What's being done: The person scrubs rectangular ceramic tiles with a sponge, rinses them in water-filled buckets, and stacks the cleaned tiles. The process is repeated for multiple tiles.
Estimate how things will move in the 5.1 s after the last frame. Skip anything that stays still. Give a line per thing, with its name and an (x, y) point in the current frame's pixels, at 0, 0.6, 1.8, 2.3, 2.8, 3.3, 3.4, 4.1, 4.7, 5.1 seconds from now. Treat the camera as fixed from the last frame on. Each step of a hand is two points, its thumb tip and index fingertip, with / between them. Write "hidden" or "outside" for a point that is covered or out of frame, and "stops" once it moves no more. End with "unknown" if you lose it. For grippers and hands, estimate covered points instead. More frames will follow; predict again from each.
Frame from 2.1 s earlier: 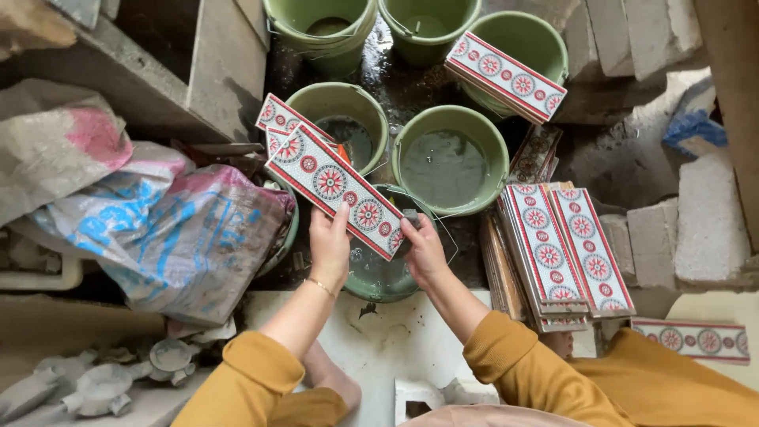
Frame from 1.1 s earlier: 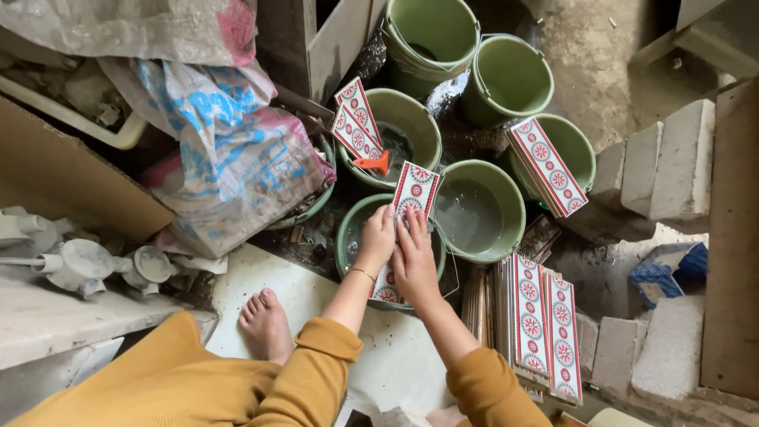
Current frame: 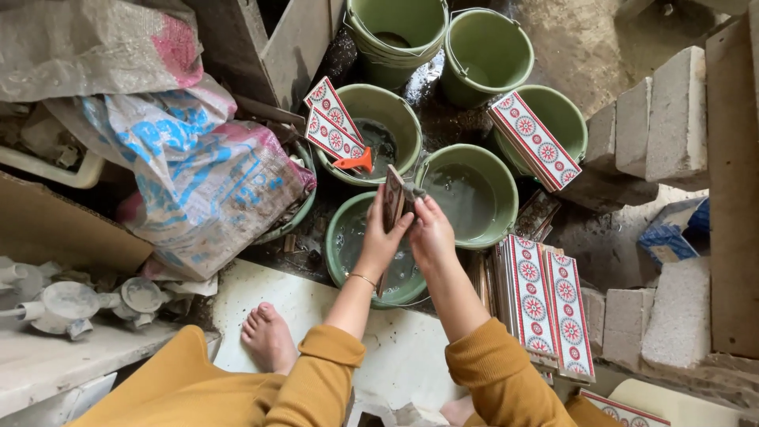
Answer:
red and white patterned tile: (390, 219) (355, 222) (381, 225) (354, 219) (371, 216) (395, 239) (393, 233) (373, 226) (373, 229) (379, 219)
gray scrubbing sponge: (414, 195) (392, 247) (387, 180) (402, 245) (383, 256) (401, 177) (422, 165) (380, 222) (395, 206) (386, 237)
left hand: (412, 217)/(381, 185) (339, 198)/(353, 187) (358, 190)/(386, 183) (323, 193)/(345, 178) (342, 200)/(370, 187) (372, 197)/(396, 188) (368, 200)/(397, 189) (352, 196)/(377, 186) (350, 200)/(372, 192) (348, 193)/(381, 184)
right hand: (418, 198)/(416, 188) (398, 268)/(400, 261) (379, 189)/(378, 171) (410, 251)/(411, 239) (379, 263)/(377, 250) (393, 181)/(398, 166) (416, 165)/(421, 153) (374, 234)/(374, 218) (394, 214)/(391, 195) (382, 255)/(379, 236)

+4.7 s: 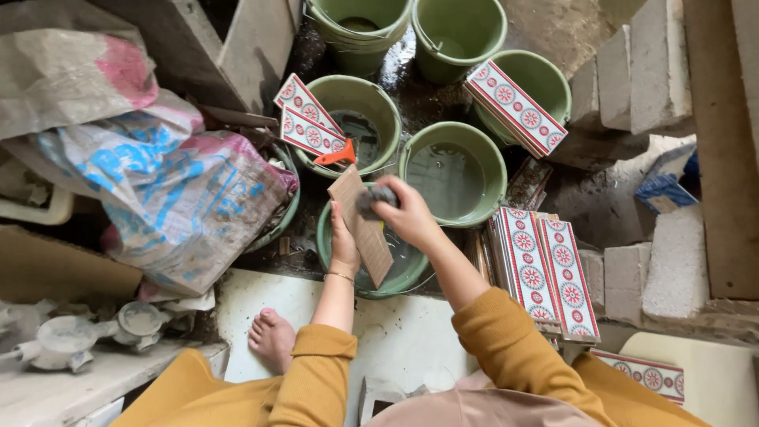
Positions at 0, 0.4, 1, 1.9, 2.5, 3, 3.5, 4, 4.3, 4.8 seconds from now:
red and white patterned tile: (361, 225) (365, 214) (361, 209) (354, 216) (389, 200) (475, 141) (452, 161) (453, 162) (453, 160) (479, 148)
gray scrubbing sponge: (377, 199) (373, 232) (373, 230) (391, 260) hidden hidden hidden hidden hidden hidden
left hand: (332, 200)/(355, 188) (329, 193)/(362, 179) (329, 190)/(359, 175) (323, 195)/(346, 176) (414, 194)/(362, 159) (457, 189)/(450, 154) (434, 203)/(434, 190) (434, 185)/(426, 170) (441, 187)/(430, 172) (448, 172)/(428, 159)
right hand: (378, 207)/(372, 189) (372, 249)/(366, 231) (378, 263)/(372, 247) (395, 280)/(391, 267) (392, 241)/(388, 230) (460, 172)/(462, 165) (442, 198)/(453, 188) (471, 170)/(471, 173) (460, 174)/(473, 163) (476, 167)/(479, 163)

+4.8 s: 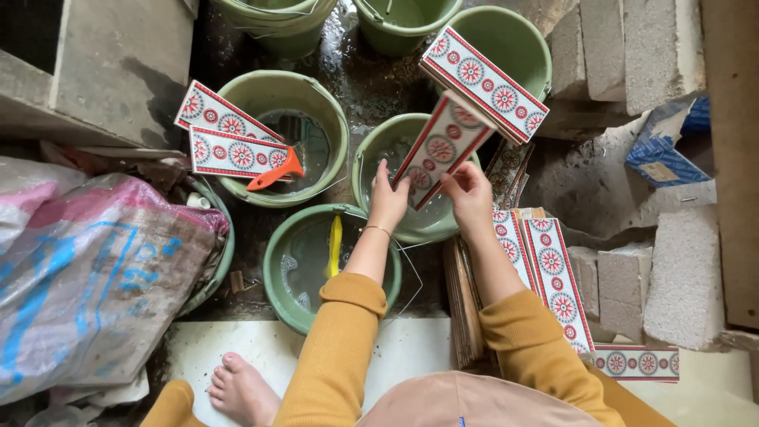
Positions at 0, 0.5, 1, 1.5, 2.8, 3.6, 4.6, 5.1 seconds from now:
red and white patterned tile: (441, 148) (414, 170) (396, 190) (402, 185) (432, 175) (397, 182) (480, 173) (506, 146)
left hand: (407, 181)/(384, 163) (386, 165)/(380, 160) (385, 197)/(384, 189) (391, 189)/(387, 173) (426, 173)/(422, 151) (386, 176)/(381, 168) (472, 167)/(467, 151) (425, 184)/(439, 186)
right hand: (439, 174)/(443, 168) (427, 204)/(423, 197) (444, 171)/(459, 169) (441, 171)/(455, 166) (431, 163)/(422, 152) (442, 167)/(451, 157) (445, 205)/(496, 107) (534, 211)/(615, 77)

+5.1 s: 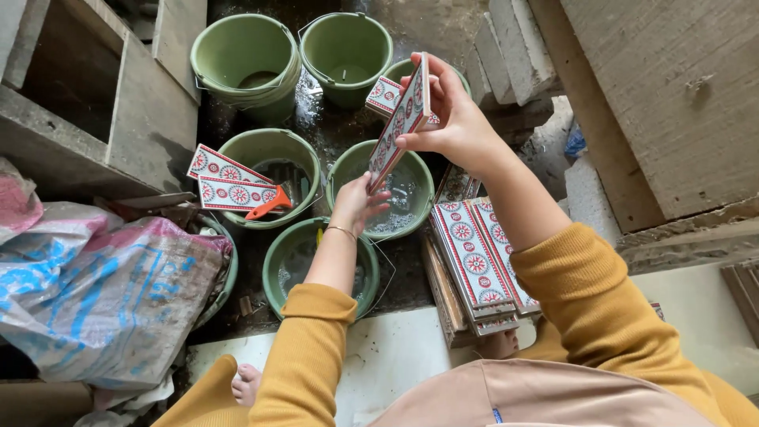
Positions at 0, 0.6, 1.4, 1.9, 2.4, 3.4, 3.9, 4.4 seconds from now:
red and white patterned tile: (400, 125) (395, 131) (385, 133) (384, 149) (385, 149) (421, 96) (420, 98) (410, 94)
stack of patterned tiles: (391, 101) (391, 101) (391, 101) (391, 101) (391, 101) (391, 101) (418, 81) (405, 83)
left hand: (367, 173)/(381, 176) (377, 182)/(374, 176) (329, 162)/(314, 154) (326, 156)/(315, 147) (325, 155)/(314, 147) (380, 99)/(372, 73) (379, 101)/(372, 80) (374, 110)/(365, 96)
right hand: (399, 144)/(415, 58) (392, 163)/(389, 71) (426, 134)/(435, 109) (424, 160)/(428, 147) (424, 159)/(427, 146) (451, 117)/(457, 121) (447, 116)/(470, 131) (422, 131)/(426, 83)

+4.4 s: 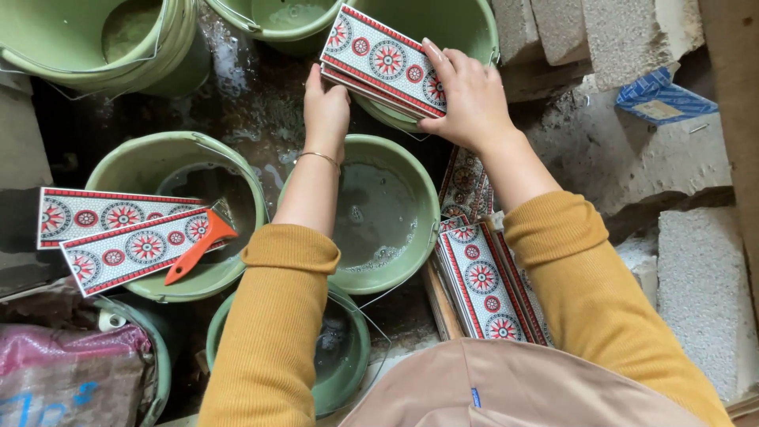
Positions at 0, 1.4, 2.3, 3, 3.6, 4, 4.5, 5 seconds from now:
red and white patterned tile: (397, 64) (448, 27) (425, 33) (431, 37) (434, 40) stops
left hand: (338, 94)/(320, 61) (330, 60)/(316, 44) (345, 74)/(323, 56) (332, 125)/(305, 104) (367, 155)/(350, 122) (367, 117)/(329, 75) (365, 94)/(328, 47) (374, 203)/(360, 148)
right hand: (421, 128)/(427, 43) (429, 56)/(442, 18) (442, 57)/(436, 23) (469, 58)/(449, 24) (473, 55)/(461, 27) (397, 134)/(404, 83) (403, 146)/(403, 101) (410, 155)/(419, 104)

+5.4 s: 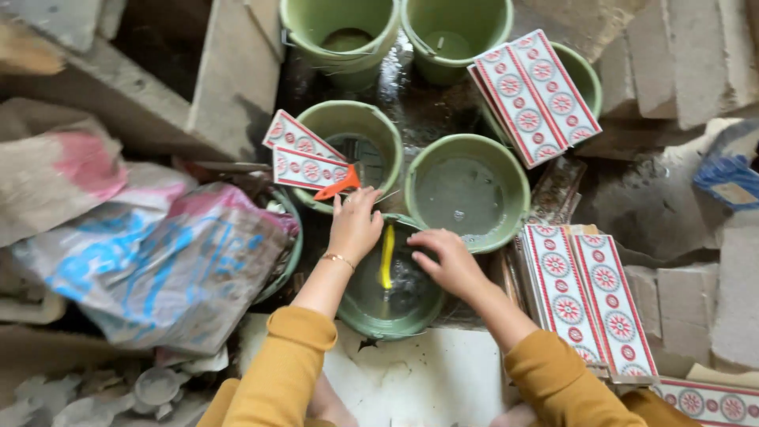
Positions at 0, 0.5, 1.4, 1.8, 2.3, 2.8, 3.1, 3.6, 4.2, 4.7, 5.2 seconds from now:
gray scrubbing sponge: hidden hidden hidden (400, 275) (415, 267) (394, 267) (375, 252) (374, 257) (396, 269) (403, 261) (407, 259)
red and white patterned tile: (312, 171) (310, 170) (365, 240) (365, 279) (395, 280) (390, 277) (393, 275) (391, 278) (377, 274) (379, 271) (379, 278)
left hand: (378, 214)/(381, 194) (305, 161)/(308, 148) (338, 246)/(337, 237) (340, 278)/(346, 255) (383, 269)/(379, 252) (389, 261)/(385, 250) (374, 255)/(386, 251) (368, 257)/(379, 254) (367, 251)/(369, 237) (360, 247)/(364, 230) (360, 252)/(367, 236)
right hand: (415, 255)/(408, 243) (401, 268)/(395, 265) (405, 288)/(400, 278) (395, 292)/(400, 277) (404, 280)/(423, 255) (394, 276)/(400, 257) (390, 280)/(395, 260) (387, 280)/(389, 260) (386, 283)/(392, 256) (392, 279)/(399, 251) (401, 274)/(406, 246)

